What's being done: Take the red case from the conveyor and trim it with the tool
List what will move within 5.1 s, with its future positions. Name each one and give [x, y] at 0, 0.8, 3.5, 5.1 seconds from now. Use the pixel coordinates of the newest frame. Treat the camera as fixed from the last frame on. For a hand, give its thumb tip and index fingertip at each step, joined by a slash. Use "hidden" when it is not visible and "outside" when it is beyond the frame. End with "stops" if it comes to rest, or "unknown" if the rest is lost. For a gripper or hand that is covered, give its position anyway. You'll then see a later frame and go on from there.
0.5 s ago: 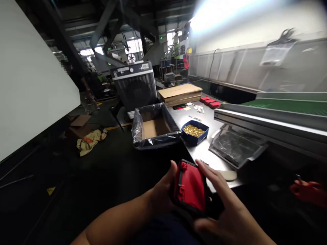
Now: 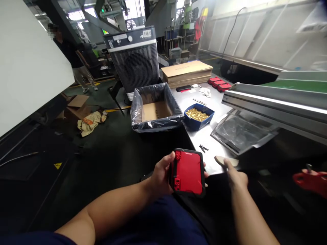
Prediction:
red and black plastic case: [188, 172] [196, 168] [190, 177] [179, 143]
beige half-round pad: [228, 168] [230, 200] [216, 178] [226, 157]
metal nail clipper: [203, 148] [203, 148] [203, 148] [201, 168]
left hand: [173, 152]/[201, 162] [181, 150]/[200, 156] [179, 159]/[191, 165] [166, 139]/[182, 141]

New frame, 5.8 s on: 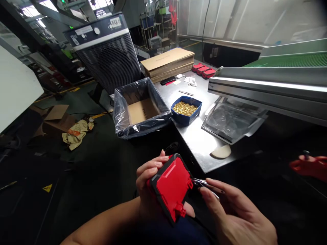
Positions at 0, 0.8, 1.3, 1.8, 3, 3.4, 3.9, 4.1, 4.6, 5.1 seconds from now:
red and black plastic case: [172, 187] [168, 189] [180, 180] [186, 189] [172, 193] [161, 201] [163, 200] [168, 186] [169, 190] [172, 193]
metal nail clipper: [204, 186] hidden hidden [199, 191] [204, 184] [208, 170] [212, 169] [207, 171] [164, 179] [163, 179]
left hand: [199, 223]/[157, 171] [195, 224]/[152, 172] [194, 211]/[186, 163] [192, 221]/[196, 172] [180, 220]/[178, 179] [168, 188]/[161, 184] [168, 174]/[176, 182] [161, 159]/[174, 167] [157, 156]/[178, 164] [159, 158]/[182, 168]

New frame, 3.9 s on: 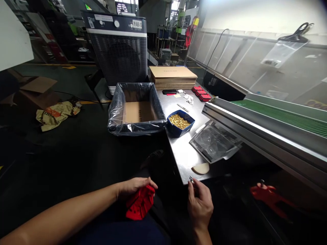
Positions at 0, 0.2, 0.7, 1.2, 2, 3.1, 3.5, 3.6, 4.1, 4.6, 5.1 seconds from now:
red and black plastic case: [141, 203] [149, 191] [151, 193] [153, 196] [154, 199] [155, 201] [155, 204] [156, 205] [157, 208] [160, 202] [162, 187]
metal nail clipper: [192, 180] [187, 181] [156, 182] [155, 183] [158, 187] [159, 189] [158, 187] [158, 188] [160, 187] [179, 176] [188, 169]
left hand: [152, 178]/[156, 188] [149, 162]/[158, 173] [148, 159]/[164, 171] [149, 161]/[166, 175] [149, 162]/[167, 177] [153, 163]/[167, 180] [156, 164]/[168, 182] [156, 164]/[168, 182] [153, 163]/[169, 184] [152, 167]/[167, 180] [147, 160]/[156, 175]
right hand: [188, 183]/[190, 180] [185, 183]/[189, 180] [156, 190]/[156, 183] [155, 190]/[155, 184] [160, 195]/[158, 189] [163, 196]/[160, 184] [164, 198]/[160, 186] [165, 198]/[161, 186] [167, 195]/[163, 182] [177, 182]/[181, 174] [185, 169]/[189, 168]

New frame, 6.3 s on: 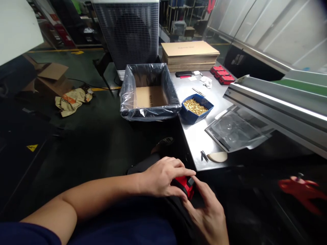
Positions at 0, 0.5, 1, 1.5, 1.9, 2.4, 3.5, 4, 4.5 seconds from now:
red and black plastic case: [184, 186] [188, 189] [192, 200] [194, 191] [187, 194] [185, 186] [265, 128] [262, 135] [262, 142]
red air blow gun: [300, 190] [300, 190] [300, 190] [300, 190] [300, 190] [300, 190] [283, 183] [290, 186] [298, 190]
left hand: [191, 198]/[197, 174] [185, 199]/[187, 175] [183, 203]/[197, 183] [187, 204]/[183, 179] [190, 200]/[192, 176] [183, 206]/[195, 175] [278, 130]/[267, 116] [275, 152]/[273, 131] [267, 122]/[248, 131]
right hand: [182, 195]/[190, 178] [190, 200]/[203, 189] [189, 207]/[204, 194] [198, 202]/[208, 193] [192, 205]/[200, 186] [203, 191]/[198, 179] [311, 183]/[291, 178] unknown

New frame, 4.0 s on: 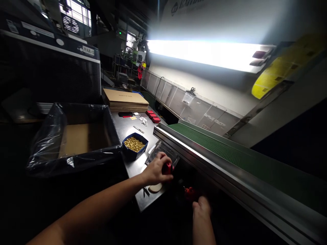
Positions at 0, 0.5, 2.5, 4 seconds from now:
red and black plastic case: [167, 167] [166, 172] [101, 231] [110, 234]
left hand: [172, 178]/[171, 163] [163, 161]/[162, 164] outside/[105, 241] outside/[119, 222]

